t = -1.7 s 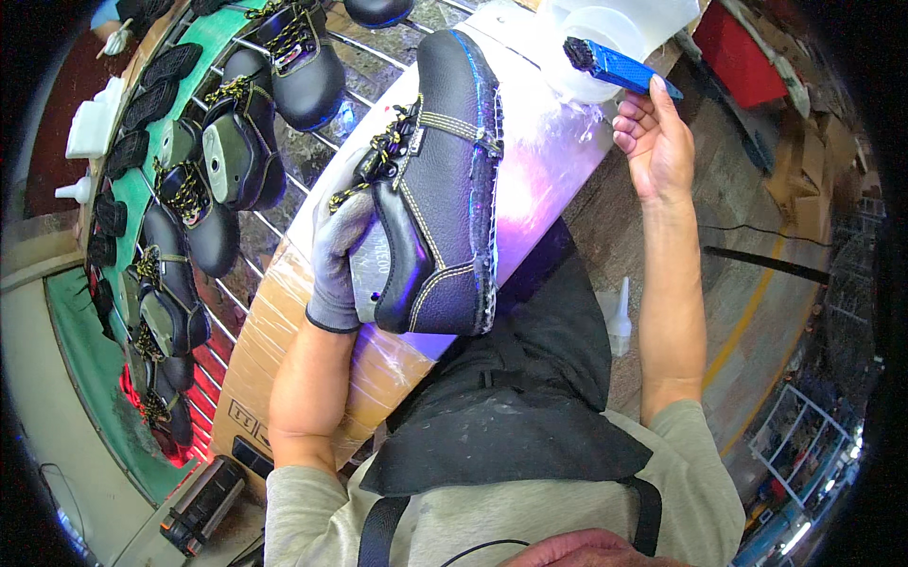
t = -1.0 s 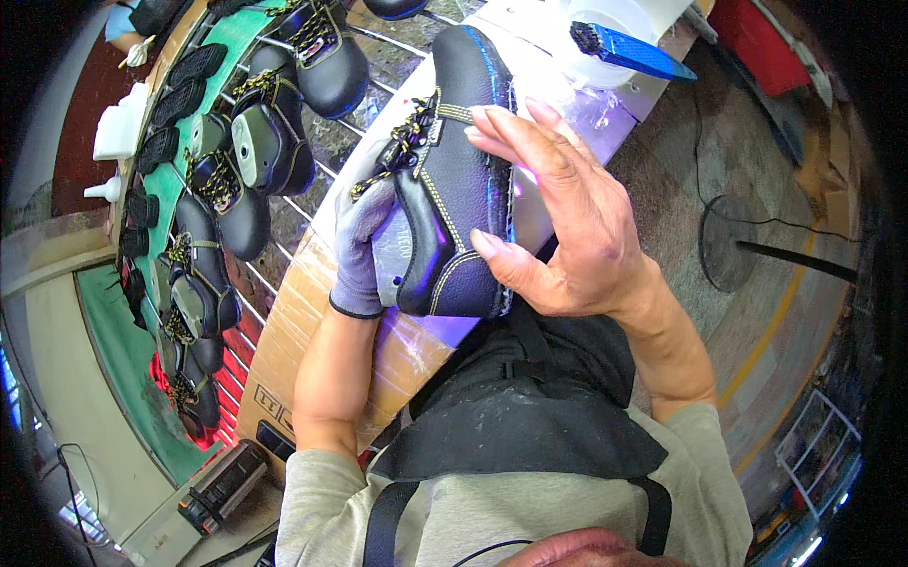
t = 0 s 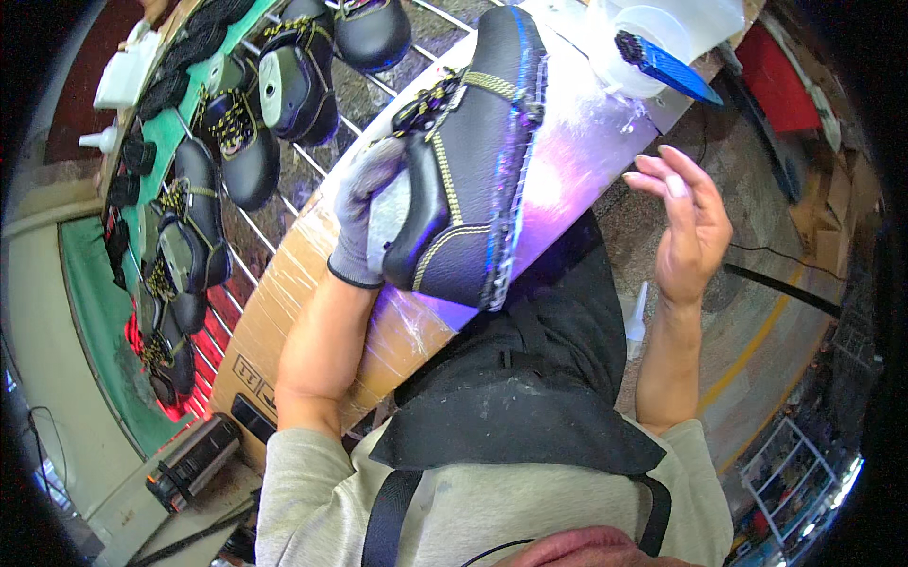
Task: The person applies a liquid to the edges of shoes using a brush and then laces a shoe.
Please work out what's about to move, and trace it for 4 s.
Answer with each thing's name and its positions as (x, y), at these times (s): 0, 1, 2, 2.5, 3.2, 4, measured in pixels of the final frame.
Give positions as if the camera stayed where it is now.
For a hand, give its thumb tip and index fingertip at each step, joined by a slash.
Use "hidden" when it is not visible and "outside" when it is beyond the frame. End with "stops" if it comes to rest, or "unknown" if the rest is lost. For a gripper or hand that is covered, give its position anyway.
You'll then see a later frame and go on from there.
black safety shoe with yellow laces: (465, 163) outside outside outside outside hidden
black safety shoe with yellow laces: (298, 77) (298, 77) (298, 77) (300, 45) (339, 199) (403, 232)
left hand: (381, 152)/(433, 113) outside outside (315, 37)/(282, 30) (248, 156)/(282, 102) (388, 172)/(415, 142)
right hand: (670, 181)/(665, 146) (581, 116)/(568, 104) (595, 116)/(580, 104) (599, 104)/(585, 95) (602, 116)/(588, 84) (438, 310)/(463, 207)

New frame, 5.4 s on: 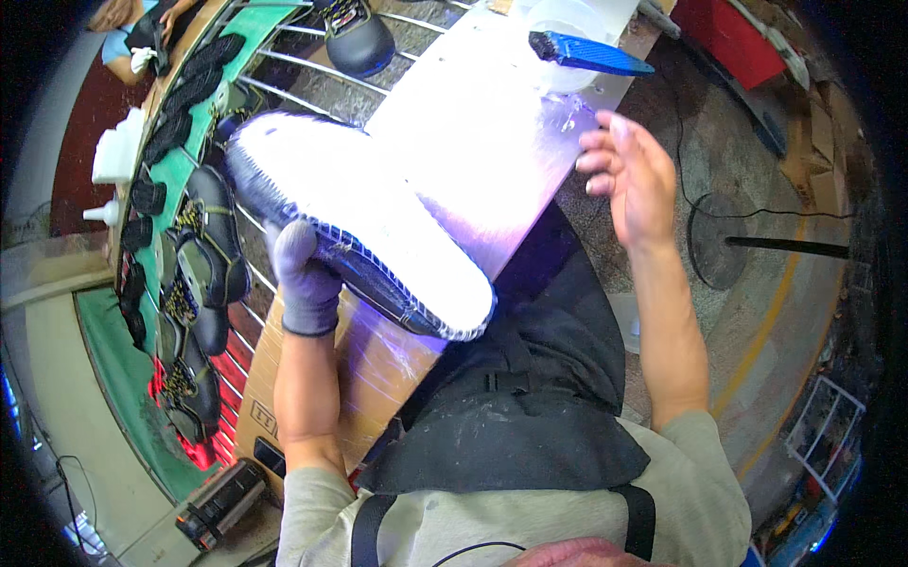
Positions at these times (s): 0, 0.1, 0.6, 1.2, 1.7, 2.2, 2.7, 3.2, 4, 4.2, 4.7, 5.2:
black safety shoe with yellow laces: (362, 227) (329, 186) (329, 184) (396, 242) (383, 254) (384, 244) (390, 254) (393, 259) (390, 265) (386, 268) (378, 273) (379, 281)
blue-handled brush: (590, 55) (590, 55) (649, 52) (580, 42) (622, 43) (580, 124) (548, 149) (506, 205) (480, 255) (481, 237) (477, 304) (480, 290)
left hand: (298, 223)/(308, 170) (312, 210)/(290, 146) (410, 237)/(377, 168) (420, 250)/(375, 184) (370, 283)/(342, 256) (344, 287)/(320, 234) (344, 312)/(324, 244) (345, 316)/(321, 247) (345, 317)/(320, 255) (343, 317)/(320, 256) (341, 310)/(322, 243) (347, 321)/(319, 262)
right hand: (618, 128)/(596, 122) (626, 89)/(603, 93) (676, 65)/(653, 56) (580, 43)/(595, 41) (630, 40)/(623, 47) (595, 119)/(579, 117) (541, 175)/(548, 168) (526, 216)/(539, 208) (486, 260)/(512, 269) (490, 259)/(501, 248) (481, 309)/(487, 291) (480, 301)/(484, 279)

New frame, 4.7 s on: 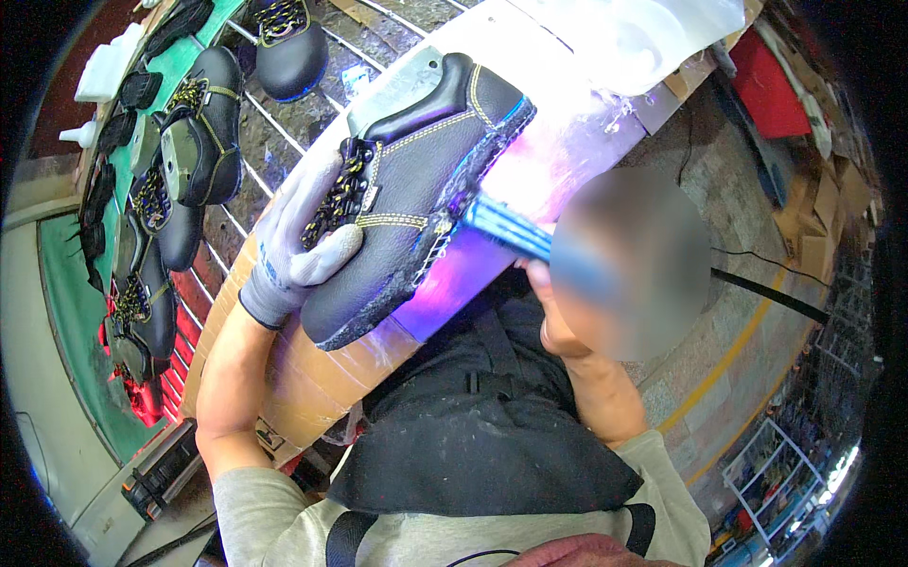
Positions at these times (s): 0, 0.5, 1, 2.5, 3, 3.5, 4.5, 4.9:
black safety shoe with yellow laces: (414, 191) (409, 204) (404, 209) (421, 186) (416, 193) (408, 201) (377, 223) (335, 274)
blue-handled brush: (532, 244) (562, 221) (534, 276) (577, 217) (574, 221) (514, 346) (654, 58) (642, 90)
left hand: (352, 232)/(342, 152) (353, 250)/(332, 174) (349, 252)/(329, 173) (378, 214)/(359, 137) (374, 220)/(354, 143) (375, 229)/(353, 153) (375, 245)/(356, 167) (357, 301)/(302, 224)
right hand: (530, 253)/(544, 232) (548, 237)/(562, 211) (515, 281)/(528, 258) (562, 245)/(575, 218) (559, 255)/(571, 225) (497, 347)/(516, 332) (650, 62)/(654, 61) (669, 96)/(654, 90)

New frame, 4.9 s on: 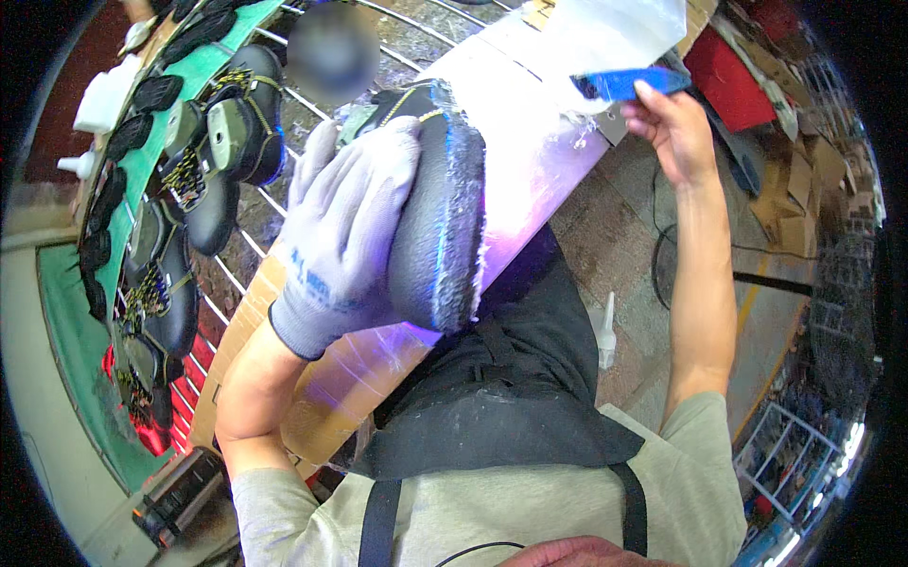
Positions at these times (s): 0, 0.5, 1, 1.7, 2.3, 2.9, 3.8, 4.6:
black safety shoe with yellow laces: (433, 198) (470, 205) (475, 215) (476, 207) (474, 207) (495, 136) (519, 10) (355, 70)
blue-handled brush: (631, 84) (649, 189) (639, 172) (664, 237) (679, 225) (609, 347) (651, 165) (676, 110)
left hand: (440, 234)/(420, 144) (462, 234)/(479, 143) (454, 244)/(496, 162) (460, 244)/(488, 115) (451, 247)/(496, 104) (447, 210)/(502, 55) (492, 108)/(565, 34) (198, 72)/(225, 7)
right hand: (652, 85)/(640, 83) (668, 200)/(651, 174) (652, 187)/(641, 158) (644, 307)/(664, 250) (693, 261)/(689, 209) (622, 334)/(653, 341) (661, 173)/(676, 123) (672, 115)/(670, 107)

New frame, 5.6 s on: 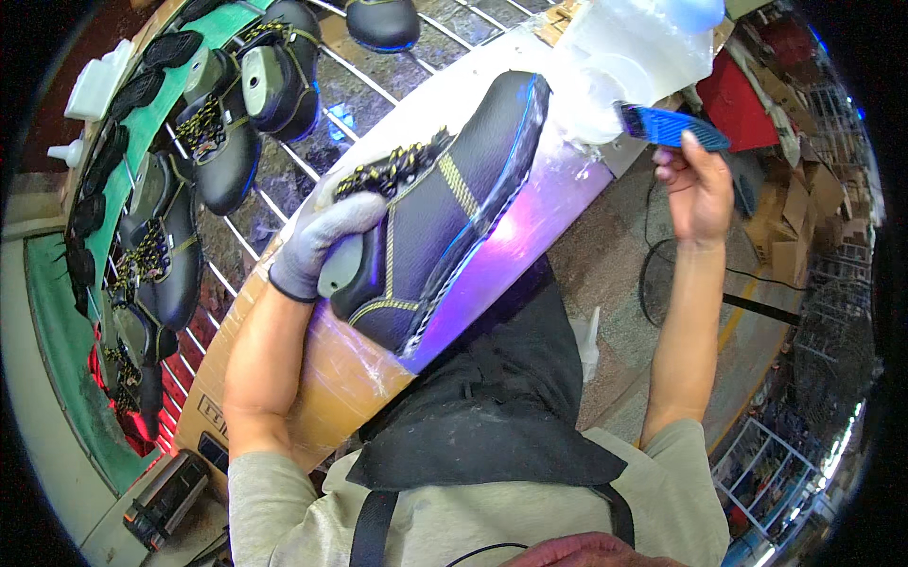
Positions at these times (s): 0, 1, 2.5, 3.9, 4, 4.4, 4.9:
black safety shoe with yellow laces: (437, 213) (438, 249) (417, 262) (396, 273) (394, 276) (387, 258) (372, 258)
blue-handled brush: (672, 128) (644, 208) (545, 332) (480, 389) (471, 398) (518, 320) (514, 349)
left hand: (373, 206)/(408, 153) (353, 262)/(396, 198) (354, 244)/(386, 178) (343, 242)/(383, 188) (343, 240)/(382, 185) (336, 225)/(377, 190) (296, 215)/(372, 194)
right hand: (683, 136)/(665, 124) (637, 231)/(646, 200) (540, 329)/(559, 316) (484, 382)/(483, 370) (478, 394)/(475, 380) (514, 334)/(517, 314) (520, 365)/(515, 331)

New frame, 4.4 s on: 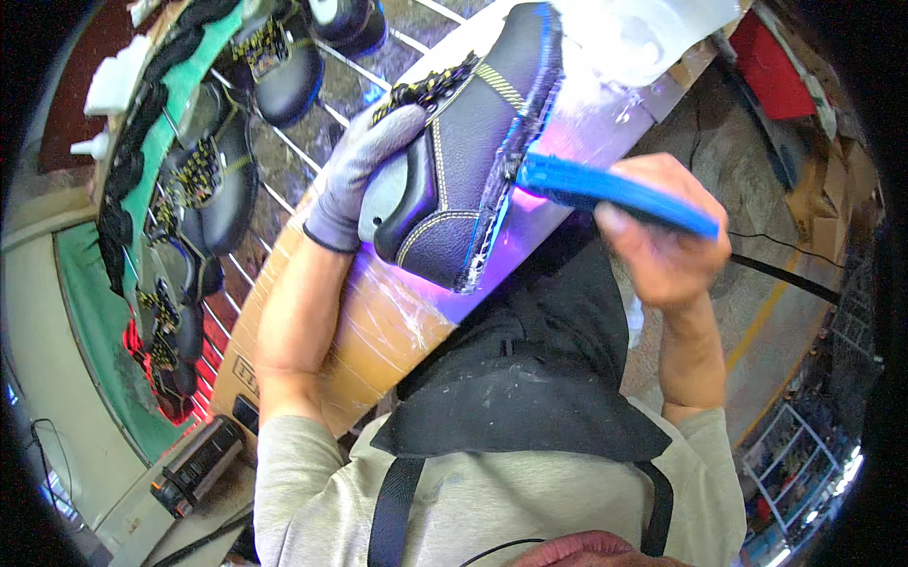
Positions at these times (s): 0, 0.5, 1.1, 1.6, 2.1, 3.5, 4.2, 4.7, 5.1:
black safety shoe with yellow laces: (465, 153) (453, 145) (461, 165) (443, 166) (436, 139) (423, 113) (399, 203) (390, 228) (405, 236)
blue-handled brush: (610, 194) (605, 232) (647, 272) (650, 258) (677, 321) (639, 278) (573, 278) (500, 387) (615, 293)
left hand: (417, 111)/(453, 92) (377, 97)/(454, 85) (365, 108)/(439, 94) (326, 117)/(386, 83) (337, 99)/(327, 41) (439, 118)/(426, 22) (309, 209)/(348, 159) (300, 212)/(369, 177) (313, 233)/(352, 186)
right hand: (606, 211)/(610, 186) (612, 249)/(604, 214) (634, 283)/(650, 248) (639, 297)/(645, 248) (659, 344)/(678, 273) (653, 292)/(650, 290) (578, 303)/(576, 272) (511, 369)/(517, 362) (606, 314)/(614, 288)

